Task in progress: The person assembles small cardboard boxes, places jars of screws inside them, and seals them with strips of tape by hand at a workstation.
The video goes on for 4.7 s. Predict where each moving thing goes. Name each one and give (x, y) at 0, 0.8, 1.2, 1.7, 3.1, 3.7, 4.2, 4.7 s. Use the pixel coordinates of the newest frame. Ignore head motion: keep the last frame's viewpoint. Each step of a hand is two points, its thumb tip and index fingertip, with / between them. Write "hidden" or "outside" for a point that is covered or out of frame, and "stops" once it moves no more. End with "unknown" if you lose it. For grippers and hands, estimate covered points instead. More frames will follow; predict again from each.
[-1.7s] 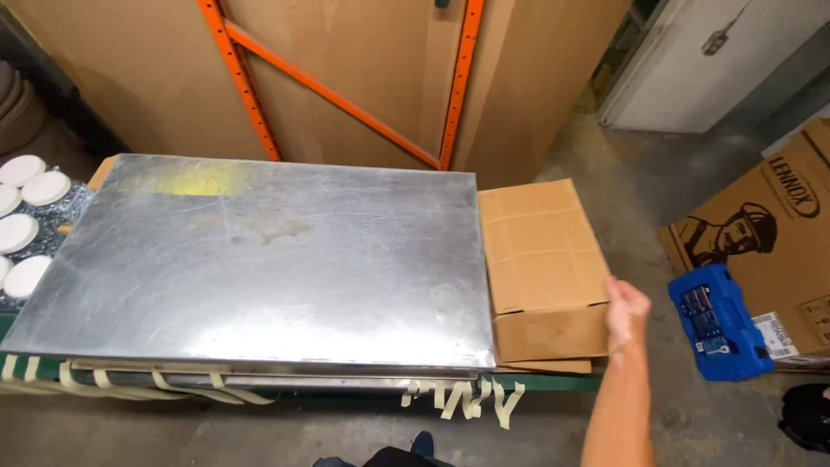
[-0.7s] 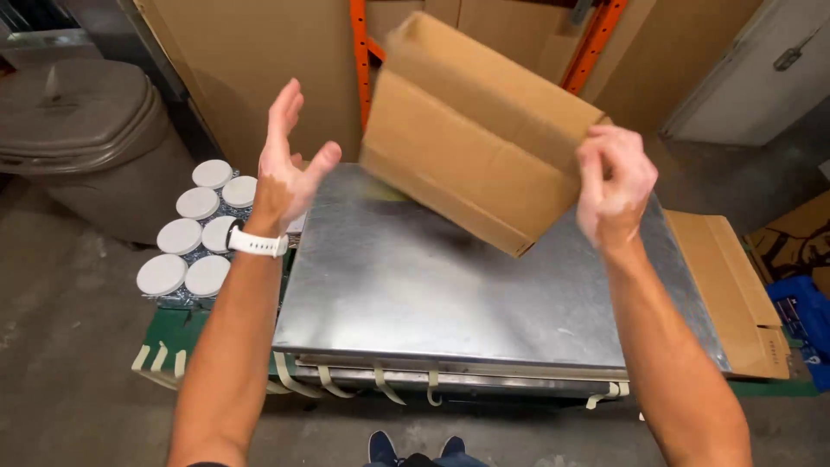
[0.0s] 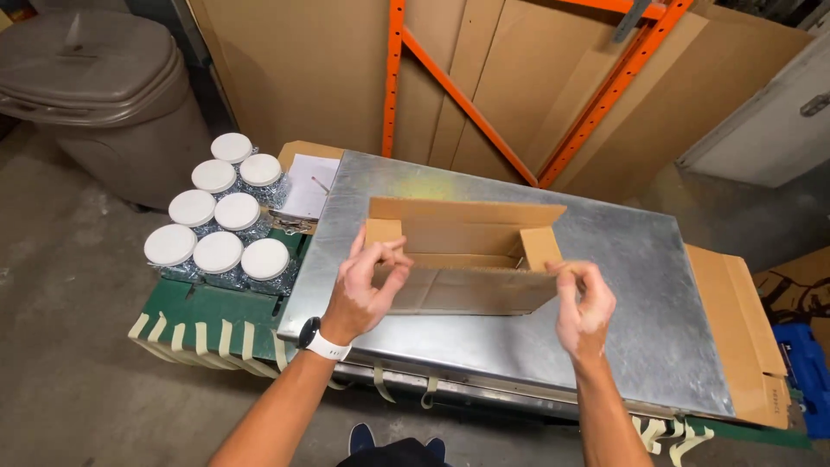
small cardboard box: (463, 257) (461, 269) (456, 273) (452, 281) stops
strip of masking tape: (429, 393) (429, 393) (429, 393) (424, 380) (396, 255) (412, 241) (420, 232) (415, 237)
left hand: (410, 266)/(393, 273) (398, 260)/(363, 212) (396, 251)/(390, 239) (421, 370)/(411, 367) (372, 215)/(377, 219) (371, 215)/(377, 218) (359, 218)/(356, 229) (356, 230)/(355, 236)
right hand: (562, 268)/(555, 274) (509, 267)/(546, 224) (459, 272)/(462, 250) (423, 273)/(424, 244) (441, 256)/(442, 264) (428, 266)/(433, 273) (469, 252)/(479, 262) (469, 257)/(477, 268)

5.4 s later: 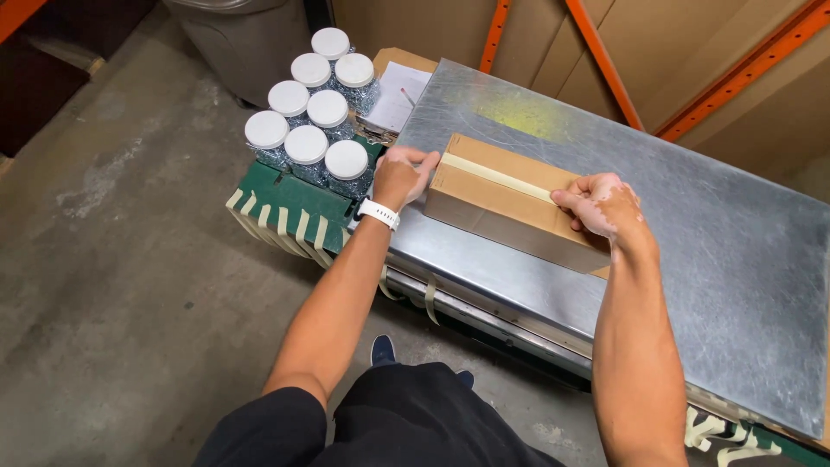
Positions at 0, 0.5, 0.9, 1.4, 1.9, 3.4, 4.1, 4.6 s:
small cardboard box: (519, 202) (519, 202) (543, 204) (558, 206) (554, 204) (555, 207) (567, 156) (506, 196)
strip of masking tape: (497, 178) (505, 179) (538, 187) (542, 199) (542, 205) (549, 198) hidden hidden
left hand: (441, 151)/(434, 158) (459, 146)/(431, 160) (461, 148)/(429, 161) (466, 152)/(431, 167) (465, 154)/(430, 170) (474, 153)/(438, 174) (445, 136)/(426, 120) (399, 144)/(402, 178)
right hand: (553, 199)/(560, 212) (554, 199)/(561, 211) (622, 212)/(630, 226) (631, 226)/(636, 248) (640, 232)/(634, 260) (641, 234)/(651, 218) (599, 241)/(631, 220) (546, 252)/(549, 262)

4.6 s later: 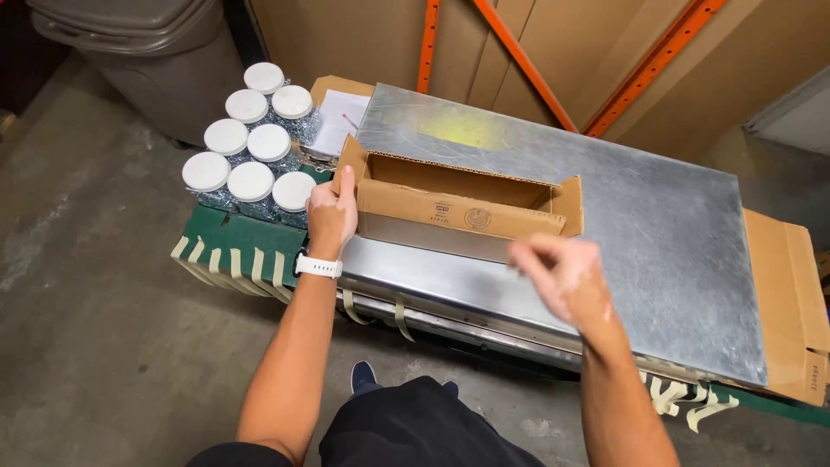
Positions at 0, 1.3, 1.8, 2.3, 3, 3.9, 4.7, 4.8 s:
small cardboard box: (460, 208) (464, 216) (483, 220) (473, 213) (475, 219) (466, 200) stops
white-lidded jar of screws: (294, 198) (294, 198) (313, 198) (272, 97) (447, 196) (425, 198) hidden hidden
left hand: (351, 168)/(358, 201) (366, 182)/(359, 155) (306, 217)/(326, 176) (288, 154)/(257, 85) (430, 226)/(440, 156) (406, 226)/(393, 204) (412, 203)/(398, 178) (400, 226)/(380, 197)
right hand: (506, 254)/(511, 263) (480, 260)/(487, 186) (491, 261)/(501, 181) (484, 260)/(498, 179) (474, 268)/(496, 173) (510, 246)/(536, 212) (442, 229)/(448, 192) (440, 228)/(448, 193)

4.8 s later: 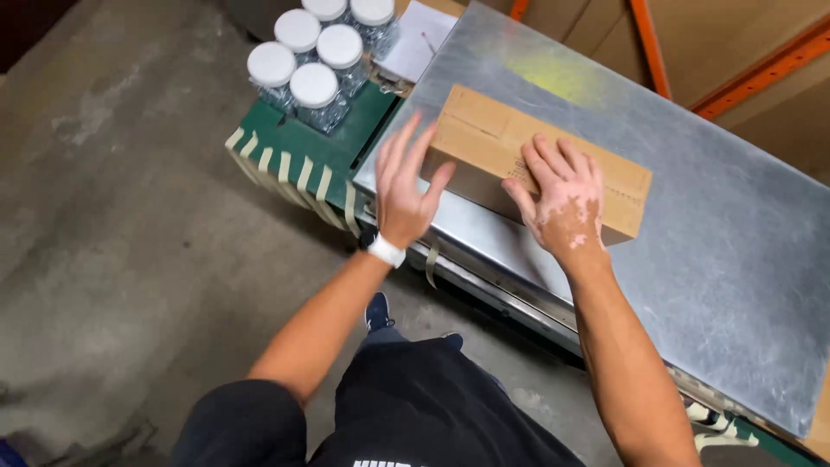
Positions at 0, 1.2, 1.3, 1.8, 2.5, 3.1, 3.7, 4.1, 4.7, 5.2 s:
strip of masking tape: (432, 263) (448, 271) (457, 275) (513, 174) (534, 130) (518, 142) (518, 139) (541, 148) stops
left hand: (460, 174)/(447, 136) (450, 274)/(450, 265) (468, 264)/(470, 254) (522, 94)/(506, 100) (454, 77)/(456, 82) (447, 109)/(439, 107) (442, 104)/(429, 107) (441, 106)/(430, 116) (456, 107)/(427, 118) (457, 107)/(427, 117)
right hand: (502, 186)/(522, 149) (502, 178)/(520, 147) (500, 175)/(515, 145) (504, 158)/(505, 162) (596, 171)/(591, 190) (587, 175)/(586, 195) (583, 174)/(585, 190) (640, 193)/(635, 216) (617, 202)/(616, 236) (458, 162)/(481, 121)

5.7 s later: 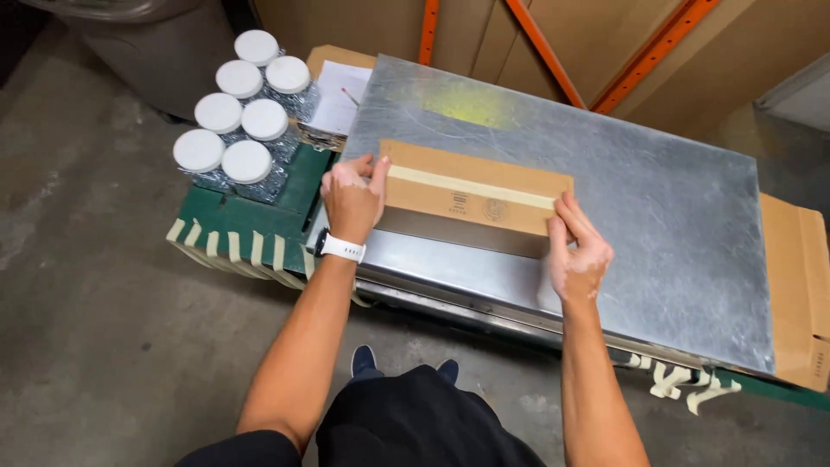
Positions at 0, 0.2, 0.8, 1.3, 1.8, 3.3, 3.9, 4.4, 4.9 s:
small cardboard box: (475, 197) (476, 195) (587, 166) (711, 140) (725, 134) stops
small cardboard box: (796, 288) (796, 288) (796, 288) (796, 288) (796, 288) outside (528, 186) (458, 181) (454, 191)
strip of masking tape: (472, 187) (476, 186) (591, 155) (720, 123) (742, 117) stops
left hand: (389, 160)/(378, 173) (385, 178)/(382, 173) (515, 149)/(491, 140) (661, 109)/(621, 103) (681, 138)/(636, 115) (727, 306)/(733, 175) (465, 240)/(434, 168) (390, 172)/(381, 156) (389, 174)/(386, 143)
right hand: (551, 221)/(554, 204) (556, 235)/(572, 212) (669, 194)/(689, 181) (784, 162)/(802, 154) outside outside (646, 225)/(612, 204) (530, 197)/(592, 157) (505, 193)/(520, 175)

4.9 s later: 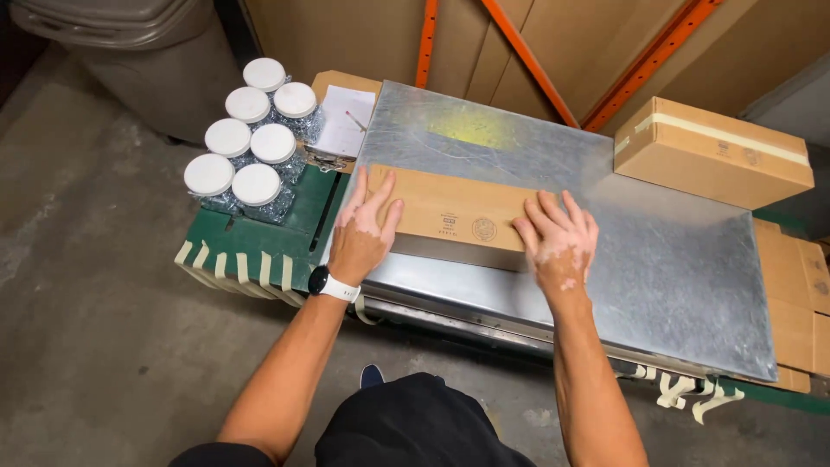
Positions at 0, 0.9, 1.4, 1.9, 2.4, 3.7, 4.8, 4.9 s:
small cardboard box: (460, 218) (463, 218) (461, 217) (494, 226) (474, 224) (457, 215) (465, 212) (465, 212)
strip of masking tape: (362, 311) (370, 318) (374, 321) (445, 240) (438, 184) (438, 198) (472, 201) (472, 202)
left hand: (399, 204)/(395, 174) (366, 300)/(352, 302) (374, 315)/(371, 316) (418, 181)/(418, 182) (388, 160)/(389, 165) (363, 186)/(357, 204) (388, 173)/(364, 189) (388, 174)/(366, 187)
right hand: (509, 219)/(523, 201) (438, 232)/(440, 200) (437, 228)/(433, 200) (436, 191)/(443, 215) (496, 206)/(499, 216) (506, 205)/(513, 215) (568, 210)/(577, 224) (563, 213)/(570, 228)

